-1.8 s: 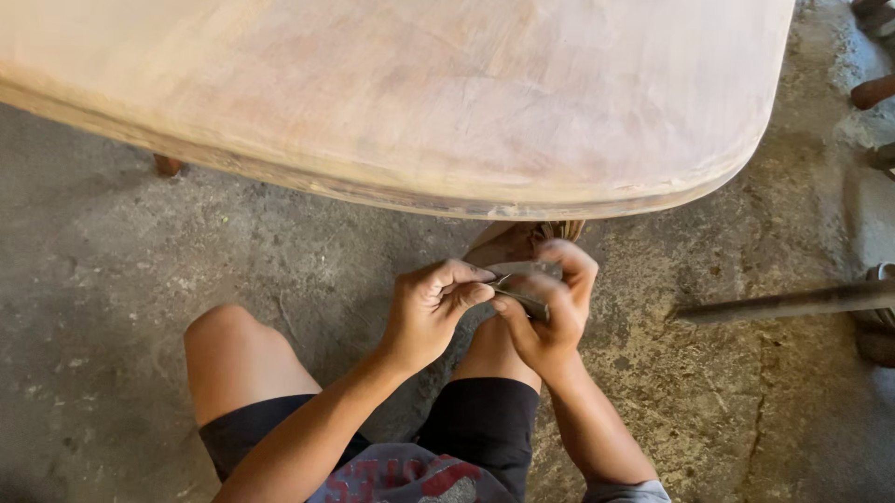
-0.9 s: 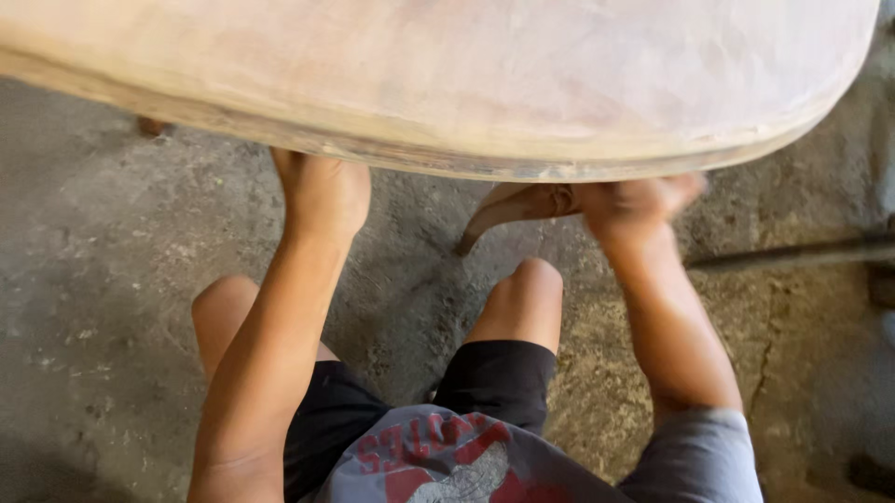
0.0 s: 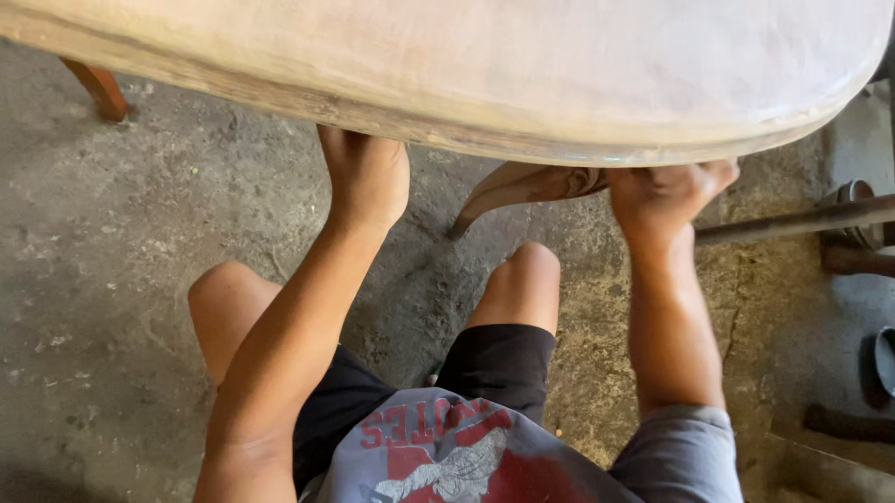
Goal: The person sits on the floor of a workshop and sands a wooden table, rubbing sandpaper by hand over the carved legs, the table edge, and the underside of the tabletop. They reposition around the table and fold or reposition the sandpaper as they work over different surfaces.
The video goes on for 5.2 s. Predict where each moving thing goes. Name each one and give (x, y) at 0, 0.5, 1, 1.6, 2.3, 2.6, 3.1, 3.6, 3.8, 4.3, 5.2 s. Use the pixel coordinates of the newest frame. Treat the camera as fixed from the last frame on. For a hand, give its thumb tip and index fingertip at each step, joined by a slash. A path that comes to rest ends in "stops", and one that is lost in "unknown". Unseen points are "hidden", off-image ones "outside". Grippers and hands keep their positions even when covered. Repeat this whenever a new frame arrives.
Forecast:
folded piece of sandpaper: hidden hidden hidden hidden (634, 159) (655, 183) (714, 206) (666, 191) (635, 186) (693, 202) (606, 171)
left hand: (396, 109)/(385, 92) (409, 99)/(403, 88) (400, 100)/(387, 73) (362, 112)/(339, 81) (326, 82)/(313, 44) (328, 86)/(305, 36) (332, 82)/(314, 32) (332, 79)/(308, 18) (331, 75)/(306, 15) (349, 90)/(328, 33) (363, 102)/(356, 64)
right hand: (611, 124)/(616, 158) (569, 121)/(576, 158) (572, 131)/(591, 133) (634, 120)/(640, 99) (640, 129)/(661, 118) (621, 154)/(634, 171) (707, 200)/(727, 181) (634, 189)/(665, 183) (609, 187)/(630, 177) (681, 186)/(708, 163) (601, 146)/(630, 127)

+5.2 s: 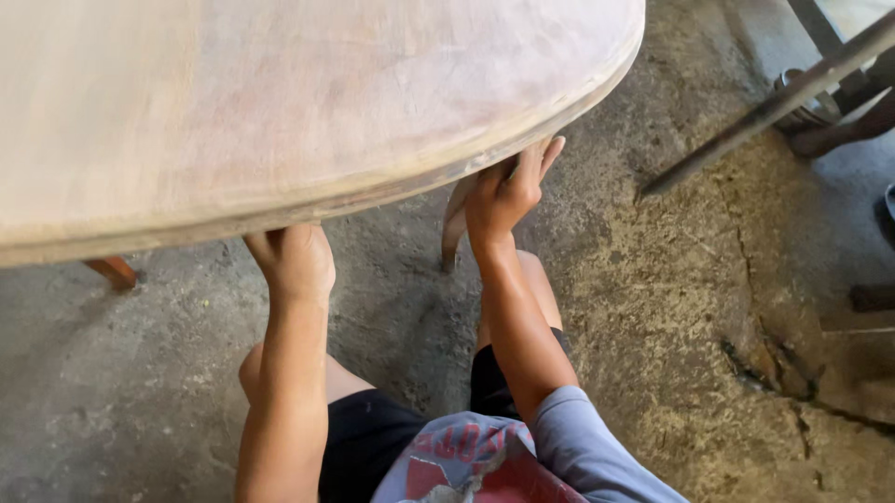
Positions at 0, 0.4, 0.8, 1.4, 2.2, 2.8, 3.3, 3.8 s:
folded piece of sandpaper: (509, 166) (545, 174) (492, 198) (416, 232) (395, 207) (204, 186) (199, 199) (318, 187)
left hand: (302, 196)/(285, 171) (294, 187)/(253, 143) (282, 184)/(257, 158) (294, 196)/(267, 162) (19, 235)/(76, 177) (50, 159)/(108, 96) (11, 212)/(105, 98) (111, 167)/(117, 124)
right hand: (495, 149)/(509, 126) (517, 159)/(548, 126) (477, 193)/(500, 160) (445, 192)/(439, 168) (427, 182)/(409, 144) (261, 177)/(194, 152) (250, 179)/(172, 155) (349, 170)/(316, 139)

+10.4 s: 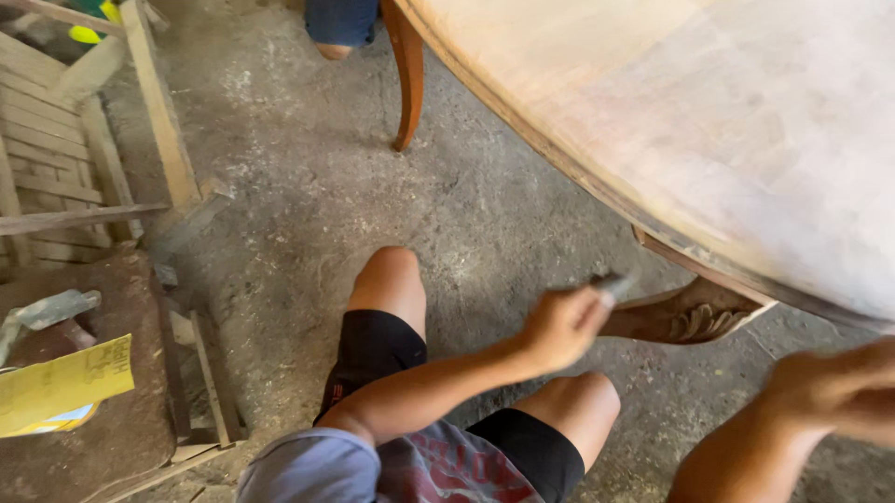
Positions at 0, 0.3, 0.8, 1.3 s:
folded piece of sandpaper: (610, 286) (583, 308) (587, 324) (579, 241)
left hand: (604, 291)/(616, 278) (549, 281)/(574, 283) (494, 211)/(511, 215) outside
right hand: (890, 370)/outside (558, 353)/(595, 290) (566, 308)/(580, 275) (581, 220)/(575, 190)

